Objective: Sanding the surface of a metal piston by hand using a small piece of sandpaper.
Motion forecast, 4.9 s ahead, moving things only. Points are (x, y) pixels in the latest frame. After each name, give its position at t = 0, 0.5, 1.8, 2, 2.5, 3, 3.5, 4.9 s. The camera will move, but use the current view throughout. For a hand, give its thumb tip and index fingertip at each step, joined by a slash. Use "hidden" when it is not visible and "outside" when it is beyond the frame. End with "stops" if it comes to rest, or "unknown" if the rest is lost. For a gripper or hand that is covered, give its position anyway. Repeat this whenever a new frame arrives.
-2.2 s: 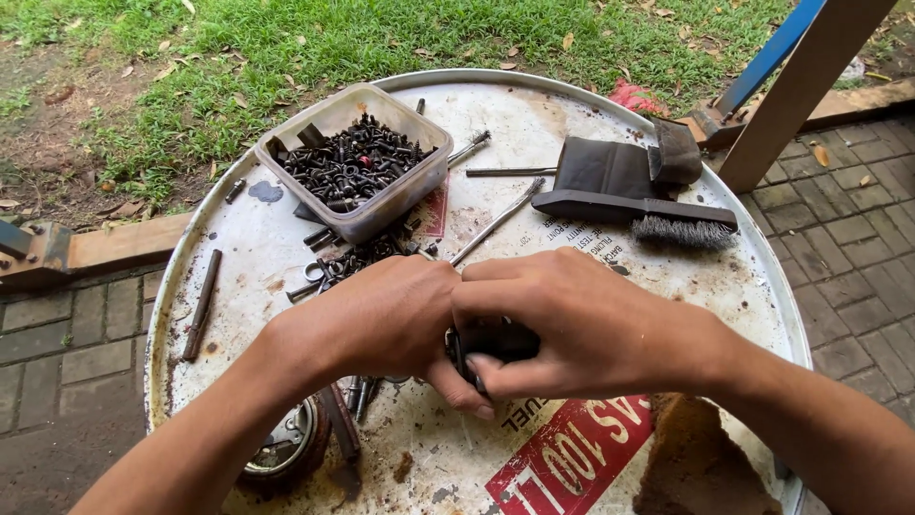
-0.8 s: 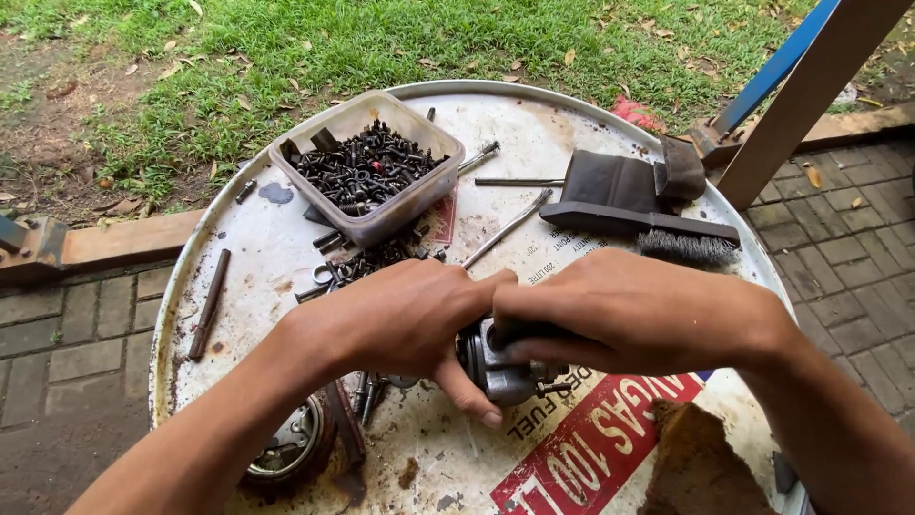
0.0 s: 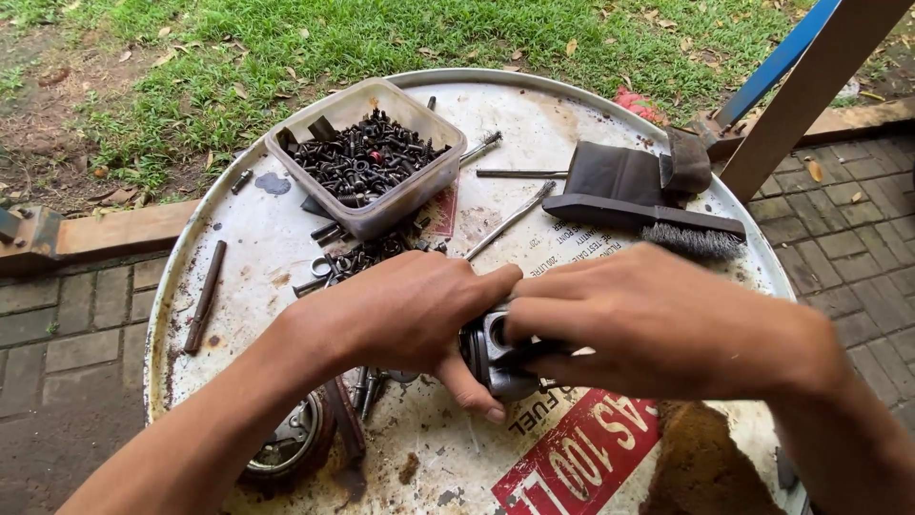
small dark piece of sandpaper: (529, 352) (533, 350) (519, 348) (507, 352) (504, 352) (551, 341) (516, 347) (552, 342)
left hand: (496, 426)/(479, 306) (496, 426)/(486, 308) (499, 430)/(504, 304) (506, 402)/(498, 313) (501, 423)/(487, 313) (506, 430)/(476, 313) (501, 424)/(478, 312) (503, 437)/(478, 317)
right hand: (532, 365)/(538, 349) (520, 378)/(513, 352) (511, 380)/(505, 345) (494, 377)/(501, 348) (501, 378)/(509, 344) (539, 371)/(538, 353) (511, 381)/(515, 349) (547, 366)/(528, 353)

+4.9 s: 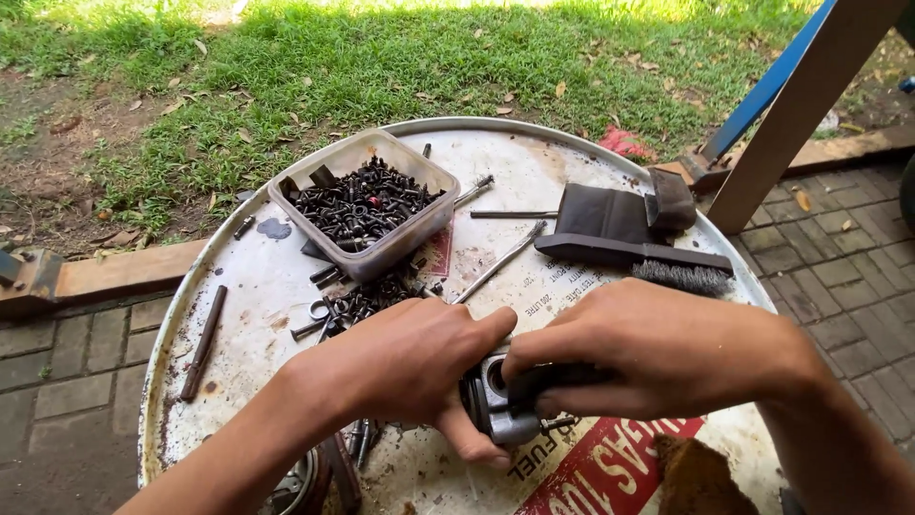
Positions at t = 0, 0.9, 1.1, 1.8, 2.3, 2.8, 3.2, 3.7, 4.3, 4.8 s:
small dark piece of sandpaper: (546, 381) (517, 390) (550, 382) (552, 390) (543, 384) (537, 390) (519, 393) (511, 394) (544, 395) (542, 395)
left hand: (501, 479)/(475, 355) (494, 473)/(478, 351) (499, 471)/(476, 352) (501, 491)/(521, 371) (510, 475)/(509, 377) (496, 477)/(505, 367) (500, 465)/(517, 375) (495, 470)/(488, 392) (509, 479)/(492, 365) (500, 475)/(484, 378)
right hand: (542, 406)/(523, 392) (512, 419)/(505, 400) (541, 413)/(521, 394) (545, 429)/(529, 404) (540, 412)/(522, 399) (541, 405)/(516, 387) (521, 417)/(503, 391) (510, 418)/(509, 391) (555, 410)/(528, 395) (548, 416)/(522, 397)

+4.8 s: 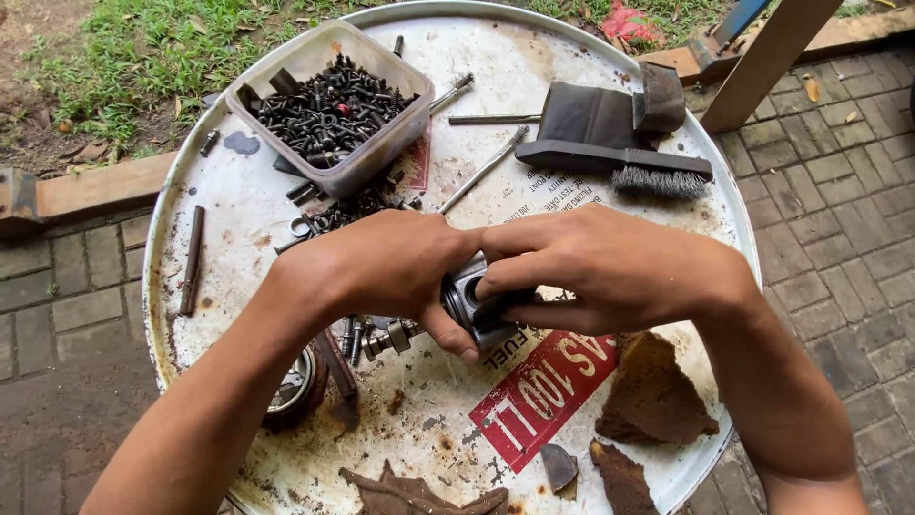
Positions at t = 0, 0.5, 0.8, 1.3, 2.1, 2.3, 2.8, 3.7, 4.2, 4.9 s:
small dark piece of sandpaper: (506, 300) (489, 302) (519, 276) (509, 296) (519, 298) (496, 308) (501, 301) (509, 297) (496, 307) (492, 311)
left hand: (471, 366)/(459, 286) (464, 365)/(466, 284) (468, 366)/(464, 269) (463, 361)/(470, 285) (467, 362)/(462, 282) (465, 363)/(466, 280) (465, 365)/(475, 290) (468, 367)/(483, 282) (468, 368)/(473, 281) (461, 364)/(458, 289)
right hand: (511, 318)/(489, 302) (492, 325)/(479, 291) (519, 290)/(492, 291) (509, 315)/(482, 301) (516, 324)/(489, 303) (496, 322)/(495, 314) (496, 327)/(492, 313) (512, 319)/(490, 303) (501, 319)/(486, 303) (494, 325)/(489, 302)

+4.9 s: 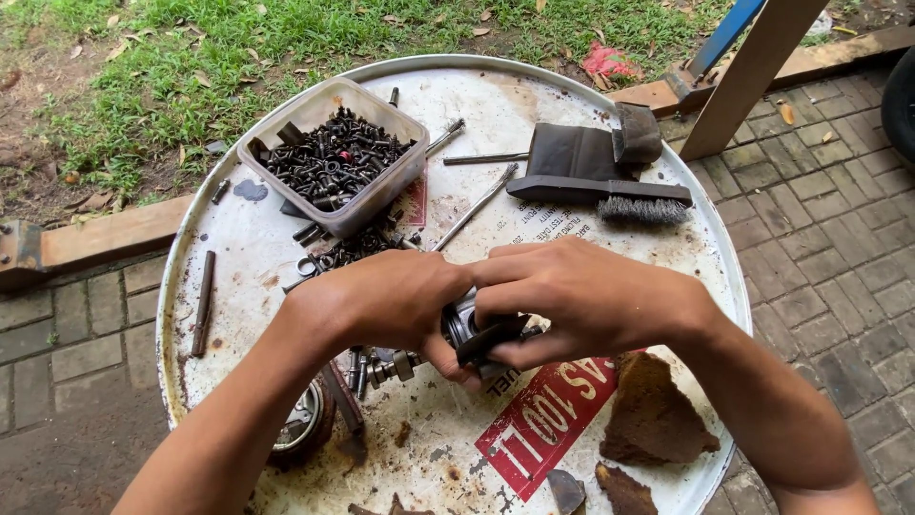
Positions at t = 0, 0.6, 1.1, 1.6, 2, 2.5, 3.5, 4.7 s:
small dark piece of sandpaper: (490, 338) (511, 329) (502, 333) (486, 338) (500, 332) (507, 327) (490, 339) (501, 341)
left hand: (464, 391)/(458, 319) (474, 397)/(481, 313) (472, 397)/(474, 314) (470, 397)/(469, 322) (474, 399)/(471, 308) (475, 398)/(487, 295) (474, 398)/(459, 318) (426, 376)/(454, 303)
right hand: (493, 351)/(487, 329) (527, 344)/(499, 330) (503, 354)/(494, 335) (489, 356)/(484, 340) (504, 356)/(496, 342) (512, 350)/(492, 333) (492, 361)/(470, 338) (505, 364)/(481, 338)

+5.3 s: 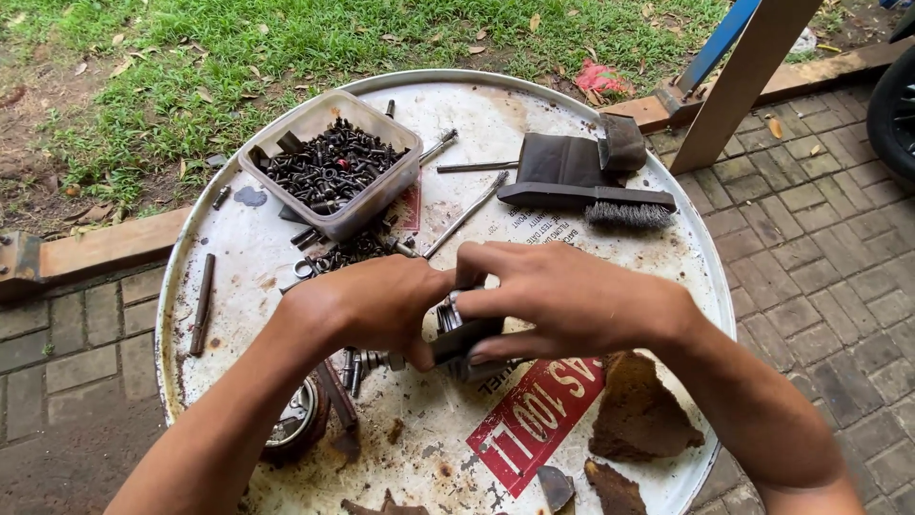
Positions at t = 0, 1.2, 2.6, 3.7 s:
small dark piece of sandpaper: (466, 339) (492, 327) (503, 339) (513, 349)
left hand: (419, 375)/(457, 309) (448, 369)/(432, 312) (431, 377)/(432, 311) (422, 378)/(434, 312)
right hand: (473, 358)/(460, 329) (499, 331)/(480, 335) (511, 348)/(493, 343) (500, 365)/(498, 351)

